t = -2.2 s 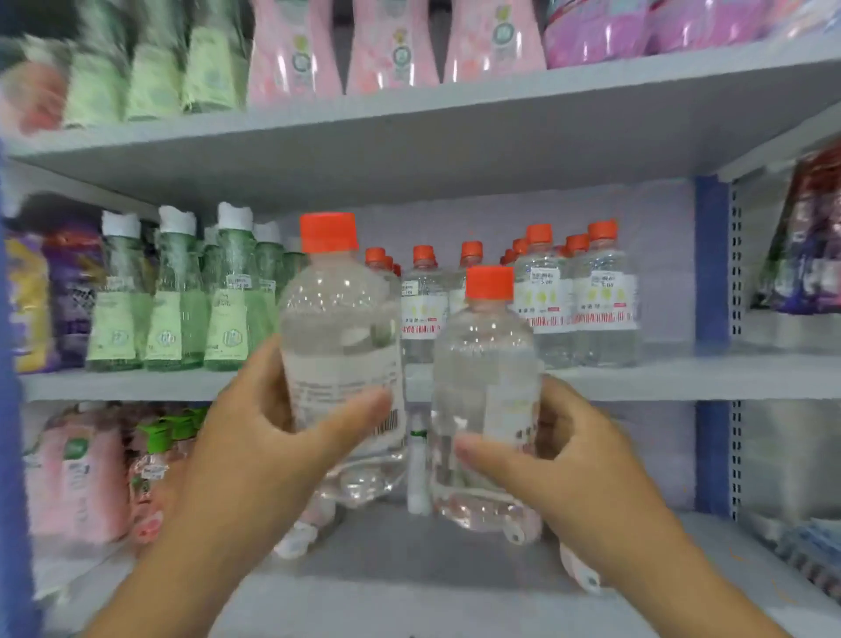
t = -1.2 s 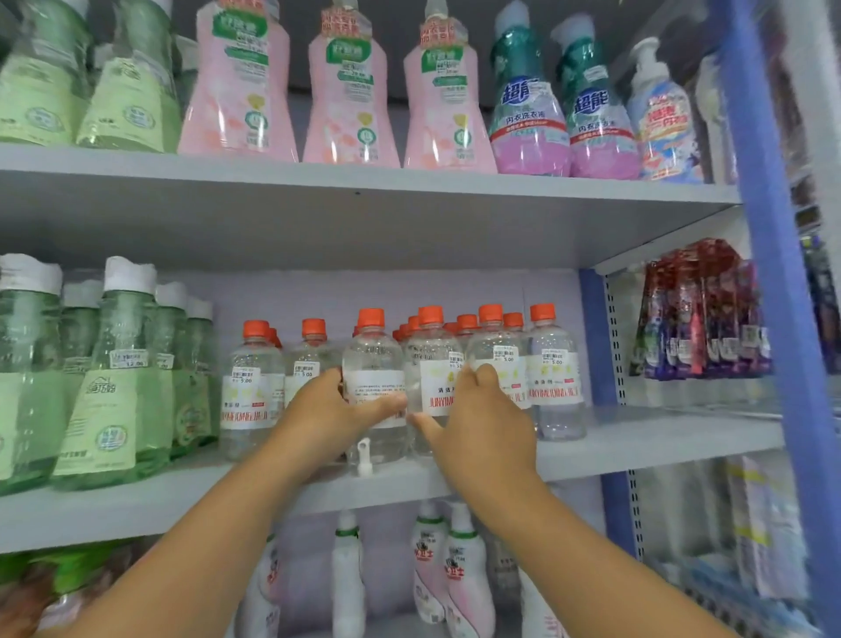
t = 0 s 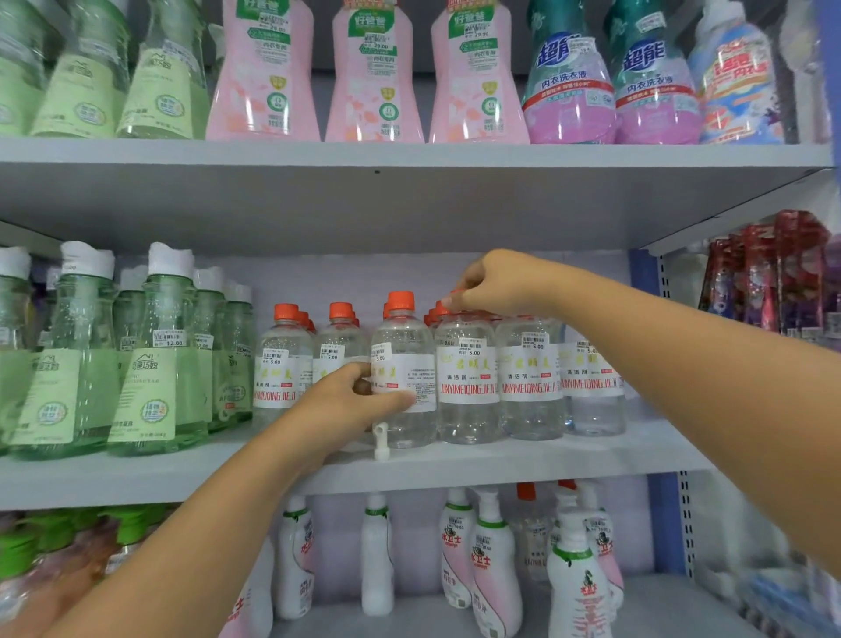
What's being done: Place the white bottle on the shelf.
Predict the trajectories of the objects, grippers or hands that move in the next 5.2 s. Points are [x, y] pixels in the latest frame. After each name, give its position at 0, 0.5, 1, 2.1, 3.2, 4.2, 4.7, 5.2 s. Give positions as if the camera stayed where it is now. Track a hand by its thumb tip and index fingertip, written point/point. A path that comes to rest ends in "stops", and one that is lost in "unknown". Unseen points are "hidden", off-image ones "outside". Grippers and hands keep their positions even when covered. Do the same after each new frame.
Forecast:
clear bottle with orange cap: [530, 530] [530, 530] [530, 530] [530, 530] [530, 530] [545, 567] [431, 508] [156, 367]
clear bottle with orange cap: hidden hidden hidden hidden [565, 513] [570, 530] [506, 486] [322, 361]
white pump bottle with green collar: [578, 585] [578, 585] [578, 585] [574, 600] [322, 583] stops
white pump bottle with green collar: hidden hidden hidden [574, 544] [415, 591] stops
left hand: [414, 390]/[397, 373] [419, 397]/[391, 371] [419, 380]/[393, 365] [597, 619]/[568, 578] [549, 581]/[532, 549] [566, 590]/[547, 560] unknown
right hand: [438, 301]/[461, 310] [438, 303]/[459, 310] [442, 304]/[457, 311] [586, 586]/[589, 563] [578, 548]/[606, 531] [554, 532]/[577, 517] unknown

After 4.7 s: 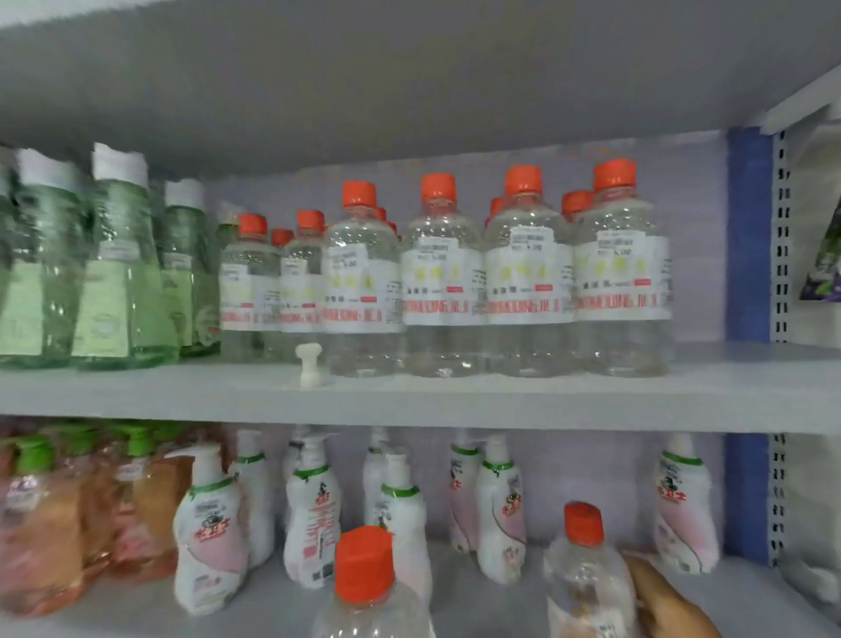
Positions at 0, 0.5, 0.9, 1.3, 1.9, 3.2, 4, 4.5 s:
clear bottle with orange cap: [378, 445] outside [166, 286] [197, 290] [208, 290] [218, 291] [217, 280] [217, 280]
clear bottle with orange cap: [493, 432] [87, 222] [205, 265] [257, 287] [290, 293] [282, 281] stops

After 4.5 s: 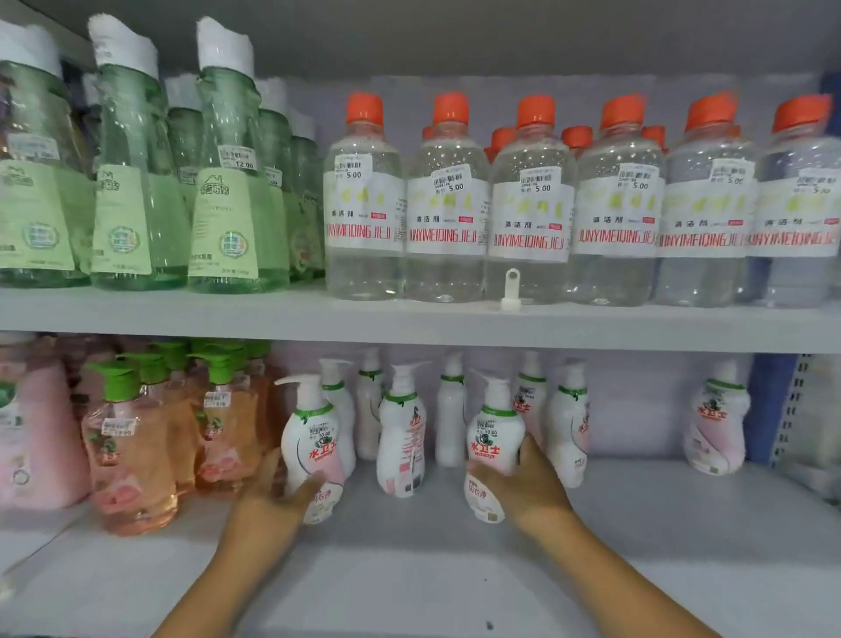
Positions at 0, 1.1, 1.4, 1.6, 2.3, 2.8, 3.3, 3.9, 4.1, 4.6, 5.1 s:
white pump bottle with green collar: [313, 454] [773, 441] [787, 444] [790, 446] [796, 446] [800, 459] stops
white pump bottle with green collar: [569, 429] [569, 429] [569, 429] [569, 429] [569, 429] [569, 429] [572, 425] [593, 434] [620, 445] [691, 455] [740, 443]
white pump bottle with green collar: [717, 421] [717, 421] [717, 421] [717, 421] [717, 421] [717, 421] [722, 424] [671, 438] [710, 468] [766, 478] [785, 475]
white pump bottle with green collar: [494, 451] outside outside outside outside outside stops
left hand: [320, 478]/[302, 446] [792, 477]/[770, 447] [793, 465]/[786, 441] [795, 470]/[792, 447] [800, 475]/[799, 454] [747, 442]/[733, 418] [594, 428]/[569, 405] [600, 446]/[584, 421] [622, 458]/[612, 431] [693, 465]/[687, 441] [740, 463]/[733, 442]
right hand: [467, 464]/[482, 444] [817, 511]/outside [838, 515]/outside [838, 514]/outside [839, 512]/outside outside [716, 362]/[715, 378] [693, 382]/[680, 374] [726, 395]/[700, 389] [816, 470]/[831, 438] [752, 503]/[803, 481]

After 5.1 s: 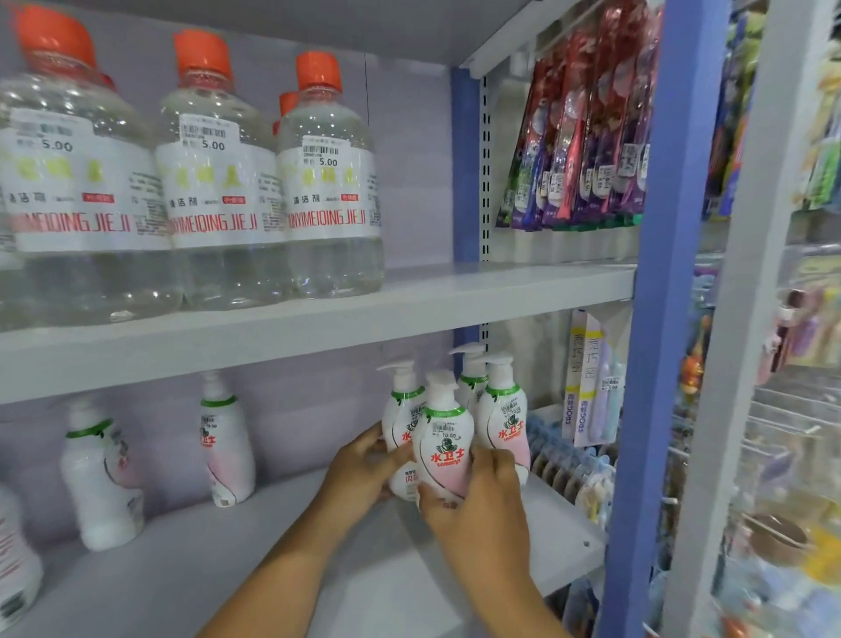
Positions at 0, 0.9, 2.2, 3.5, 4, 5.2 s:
white pump bottle with green collar: [101, 476] [101, 476] [101, 461] [356, 447] [361, 436] [339, 438]
white pump bottle with green collar: [226, 442] [226, 442] [217, 443] [392, 473] [392, 464] [367, 487]
white pump bottle with green collar: [403, 428] [420, 420] [396, 404] stops
white pump bottle with green collar: [13, 553] [13, 553] [13, 553] [13, 553] [13, 553] [11, 521]
left hand: [415, 444]/[411, 423] [414, 450]/[422, 430] [120, 481]/[58, 462] [359, 469]/[362, 446] [365, 467]/[370, 441] outside
right hand: [418, 484]/[463, 445] [442, 485]/[477, 442] [181, 461]/[236, 435] [361, 518]/[414, 460] [366, 507]/[416, 464] outside

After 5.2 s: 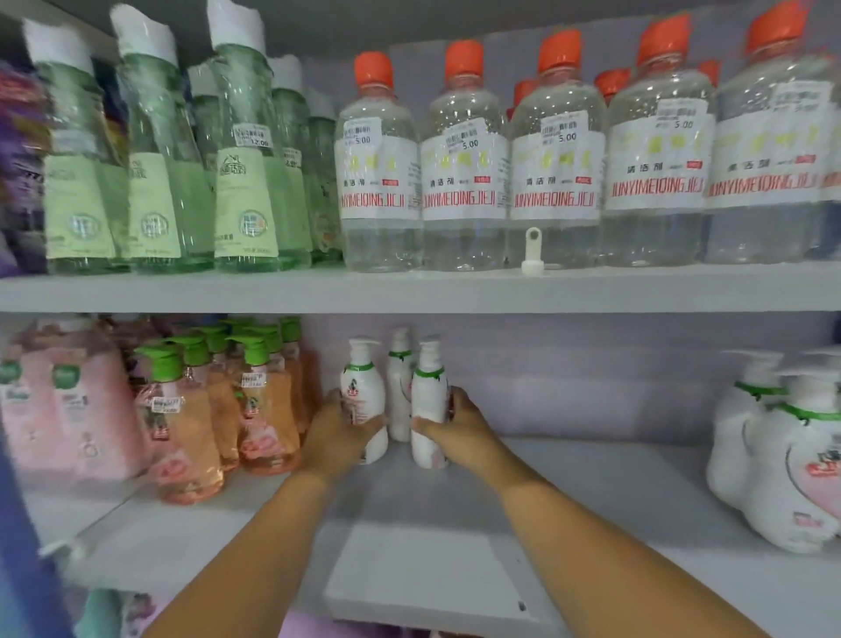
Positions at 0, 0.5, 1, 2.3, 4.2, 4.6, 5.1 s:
white pump bottle with green collar: [363, 404] [614, 436] [769, 415] [769, 415] hidden hidden [672, 389]
white pump bottle with green collar: [399, 385] [399, 385] [399, 385] [604, 457] [636, 461] [629, 454] [622, 451]
white pump bottle with green collar: [430, 408] [665, 461] [712, 464] [691, 463] [707, 455] stops
left hand: [384, 418]/[360, 402] [585, 470]/[589, 432] [465, 383]/[453, 358] [617, 495]/[598, 458] [653, 500]/[632, 458] [638, 491]/[629, 457] [639, 490]/[616, 456]
right hand: [411, 423]/[431, 397] [615, 462]/[687, 461] [672, 478]/[741, 442] [686, 394]/[683, 335] unknown

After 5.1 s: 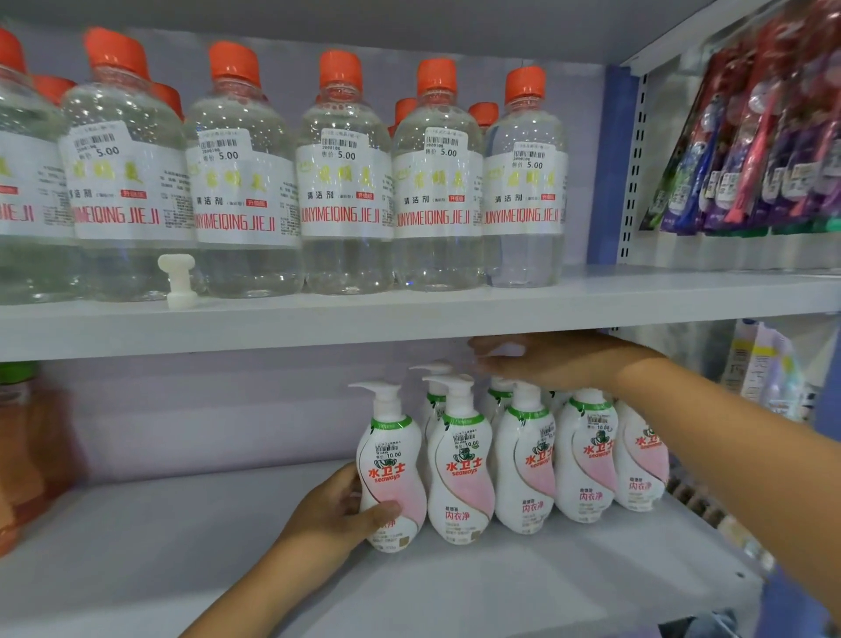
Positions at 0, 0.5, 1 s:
white pump bottle with green collar: [640, 454] [677, 439] [707, 445]
left hand: [401, 508]/[392, 475] [396, 510]/[380, 473] [400, 509]/[368, 470]

